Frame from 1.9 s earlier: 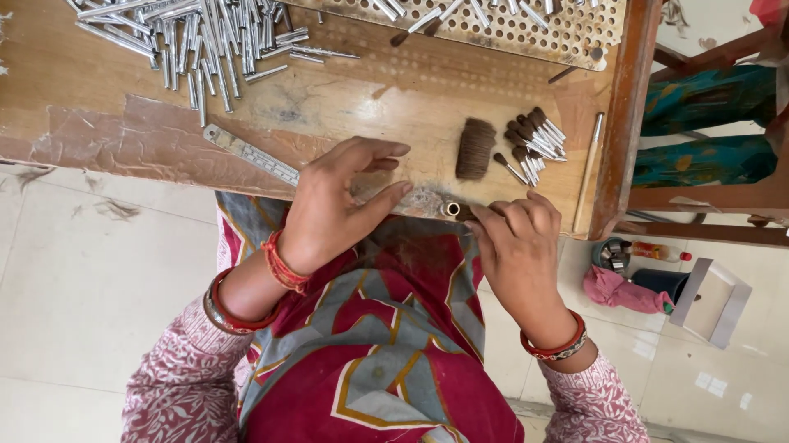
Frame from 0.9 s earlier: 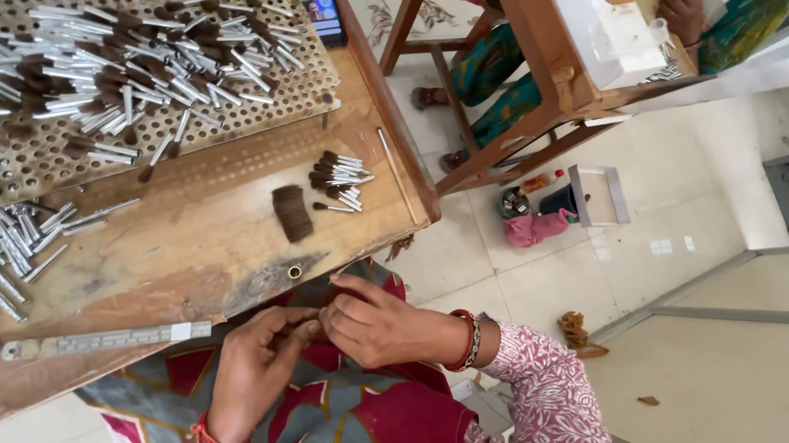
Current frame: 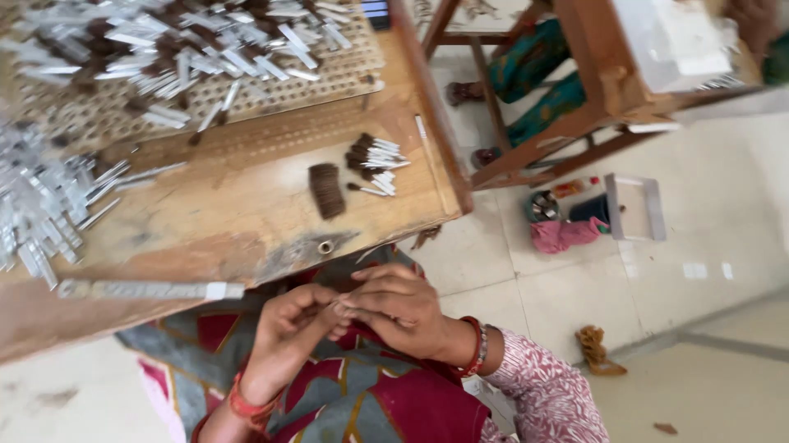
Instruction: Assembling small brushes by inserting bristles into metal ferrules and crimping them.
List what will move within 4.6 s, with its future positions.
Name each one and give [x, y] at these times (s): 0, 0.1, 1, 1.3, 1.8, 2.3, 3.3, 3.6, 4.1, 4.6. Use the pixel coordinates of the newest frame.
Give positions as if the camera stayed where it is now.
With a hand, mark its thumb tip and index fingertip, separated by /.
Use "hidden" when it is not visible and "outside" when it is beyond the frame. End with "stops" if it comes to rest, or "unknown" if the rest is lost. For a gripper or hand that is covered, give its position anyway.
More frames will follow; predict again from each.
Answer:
small brass shaping cup: [325, 247] [325, 247] [329, 255] [327, 258] [325, 265] [345, 250] stops
tuft of brown bristles: [341, 303] [350, 300] [335, 252] [327, 256] [336, 253] [343, 250] [340, 246] [344, 248] [342, 249] [337, 248]
left hand: [337, 308]/[344, 305] [344, 305]/[349, 304] [323, 268]/[322, 248] [325, 270]/[319, 247] [320, 278]/[305, 236] [212, 249]/[179, 227] [342, 276]/[317, 251] [347, 271]/[318, 248] [342, 263]/[325, 248] [331, 266]/[324, 250]
right hand: [357, 309]/[348, 298] [363, 301]/[353, 295] [348, 261]/[343, 249] [342, 270]/[334, 238] [342, 271]/[341, 239] [335, 260]/[337, 245] [357, 256]/[343, 237] [362, 261]/[345, 239] [360, 257]/[344, 240] [342, 261]/[336, 236]

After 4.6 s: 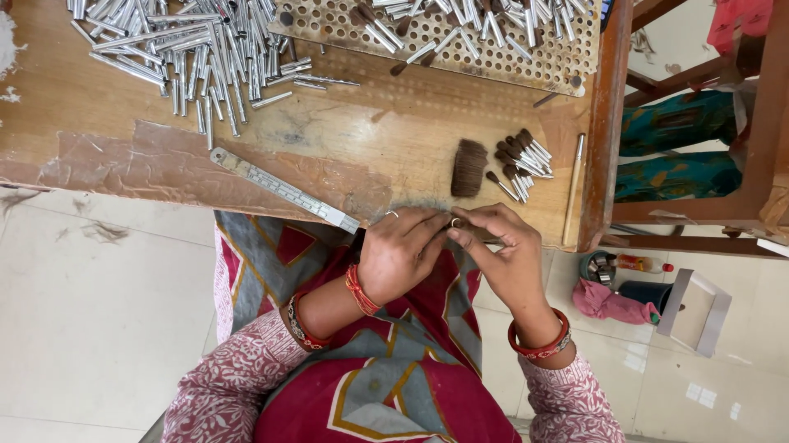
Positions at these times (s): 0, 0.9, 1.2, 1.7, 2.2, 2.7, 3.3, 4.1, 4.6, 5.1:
tuft of brown bristles: [455, 221] [455, 256] [449, 264] [442, 273] [430, 279] [440, 276] [438, 266] [445, 276] [442, 276] [443, 265]
left hand: [441, 236]/[444, 218] [441, 253]/[453, 259] [436, 263]/[447, 265] [423, 264]/[428, 264] [421, 276]/[425, 278] [358, 171]/[358, 163] [349, 154]/[354, 126] [421, 259]/[426, 256] [424, 260]/[426, 260] [420, 252]/[420, 248]
right hand: [453, 236]/[457, 210] [469, 257]/[469, 246] [459, 265]/[458, 253] [447, 285]/[435, 264] [434, 288]/[432, 271] [446, 276]/[444, 265] [448, 268]/[446, 257] [453, 274]/[456, 264] [449, 274]/[452, 263] [444, 271]/[447, 252]

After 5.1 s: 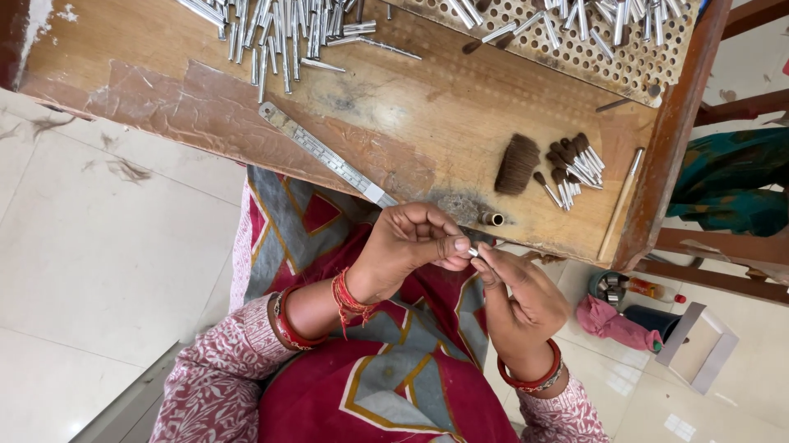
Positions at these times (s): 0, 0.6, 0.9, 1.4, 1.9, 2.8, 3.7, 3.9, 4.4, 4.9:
silver metal ferrule: [472, 251] [475, 257] [475, 256] [479, 259] [481, 252] [479, 247] [421, 189] [444, 198] [455, 214] [472, 232]
wooden rod with metal tip: [620, 204] [620, 204] [620, 204] [620, 204] [620, 204] [620, 204] [648, 199] [558, 238] [510, 246] [529, 252]
left hand: [457, 241]/[457, 237] [460, 249]/[460, 243] [459, 249]/[459, 241] [461, 246]/[463, 240] [462, 245]/[466, 238] [472, 251]/[481, 230] [418, 194]/[417, 186] [437, 200]/[438, 193] [447, 214]/[451, 206] [464, 233]/[465, 225]
right hand: [479, 264]/[487, 245] [480, 269]/[488, 248] [471, 281]/[511, 227] [491, 275]/[498, 253] [464, 278]/[498, 246] [483, 265]/[496, 253] [644, 215]/[660, 201] [555, 242]/[555, 226] [489, 262]/[484, 239] [486, 260]/[494, 243]

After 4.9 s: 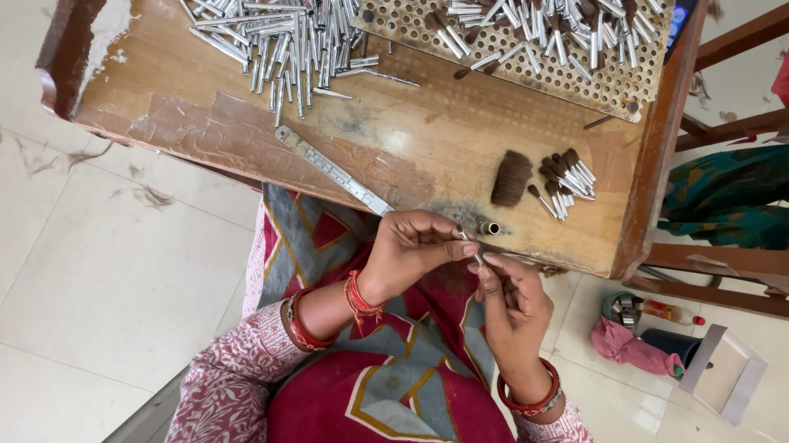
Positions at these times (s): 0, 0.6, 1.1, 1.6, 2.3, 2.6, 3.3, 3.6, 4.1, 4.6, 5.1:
tuft of brown bristles: hidden [482, 249] hidden hidden hidden hidden [401, 230] hidden hidden hidden [434, 260]
silver metal ferrule: [471, 247] [476, 254] [471, 270] [472, 273] [455, 257] [417, 240] [404, 234] [415, 250] [428, 261] [433, 271] [431, 262]
wooden rod with metal tip: [524, 265] [620, 230] stops
left hand: [464, 248]/[464, 241] [470, 266]/[470, 250] [468, 282]/[465, 273] [469, 282]/[467, 273] [421, 294]/[432, 282] [371, 233]/[375, 211] [364, 232]/[375, 209] [409, 265]/[393, 237] [423, 274]/[426, 259] [430, 283]/[429, 274] [428, 274]/[430, 264]
right hand: [485, 273]/[492, 257] [538, 241]/[543, 230] [479, 274]/[482, 265] [483, 271]/[485, 266] [453, 269]/[455, 262] [424, 251]/[422, 236] [410, 248]/[407, 232] [417, 263]/[432, 256] [447, 261]/[446, 244] [441, 264]/[441, 260] [435, 281]/[445, 255]

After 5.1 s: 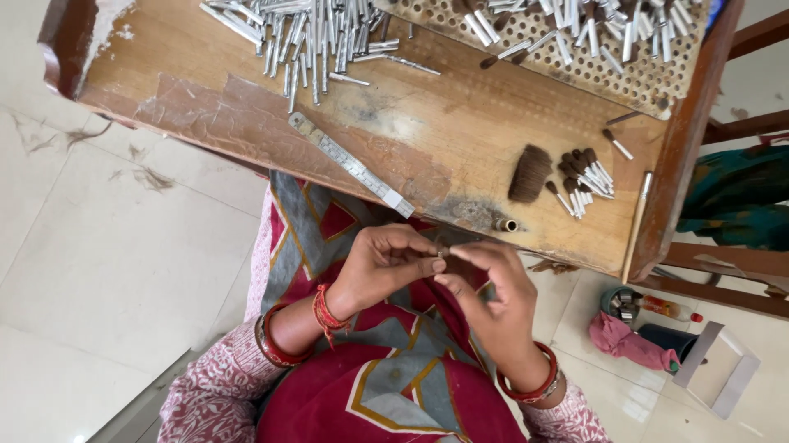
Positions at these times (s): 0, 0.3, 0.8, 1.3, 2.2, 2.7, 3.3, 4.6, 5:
tuft of brown bristles: [443, 251] [487, 234] hidden hidden hidden hidden hidden hidden hidden
silver metal ferrule: [440, 253] [480, 225] hidden hidden hidden hidden hidden hidden hidden
tuft of brown bristles: hidden hidden hidden [522, 221] [527, 233] [511, 239] [508, 261] [503, 223] [502, 229]
left hand: [435, 266]/[438, 256] [470, 242]/[471, 227] [517, 191]/[531, 179] [523, 207]/[557, 166] [525, 188]/[574, 142] [476, 204]/[480, 180] [499, 263]/[500, 257] [488, 231]/[507, 213] [491, 238]/[504, 202]
right hand: [444, 273]/[456, 248] [495, 250]/[507, 237] [545, 250]/[528, 223] [533, 242]/[531, 224] [526, 241]/[527, 233] [517, 250]/[516, 235] [507, 274]/[515, 262] [511, 236]/[515, 225] [509, 250]/[526, 221]

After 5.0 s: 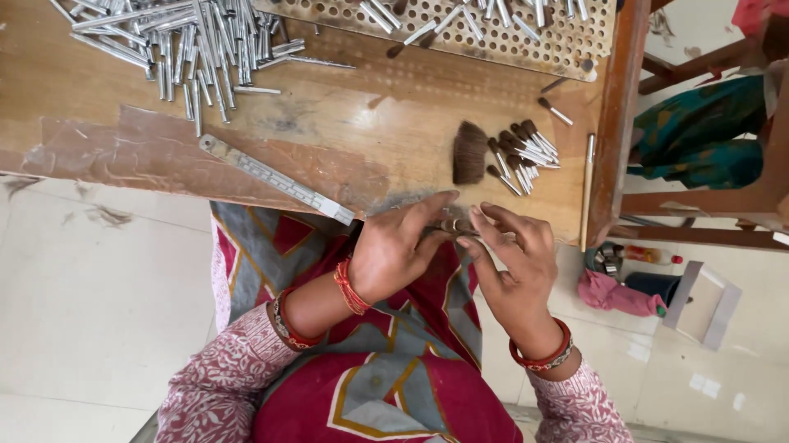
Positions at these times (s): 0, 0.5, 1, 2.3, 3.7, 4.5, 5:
small brass shaping cup: [454, 225] [465, 233] [474, 220] [455, 223] stops
tuft of brown bristles: [455, 224] [466, 231] [477, 218] [457, 223] [474, 225] [462, 261] [449, 271]
left hand: [447, 234]/[452, 196] [445, 238]/[451, 186] [325, 97]/[331, 85] [446, 238]/[441, 208] [452, 248]/[447, 222] [455, 263]/[459, 269] [420, 264]/[423, 265]
right hand: [466, 244]/[476, 213] [464, 249]/[480, 218] [466, 228]/[471, 212] [458, 235]/[457, 212] [484, 227]/[483, 217] [475, 268]/[474, 257] [457, 290]/[465, 252]

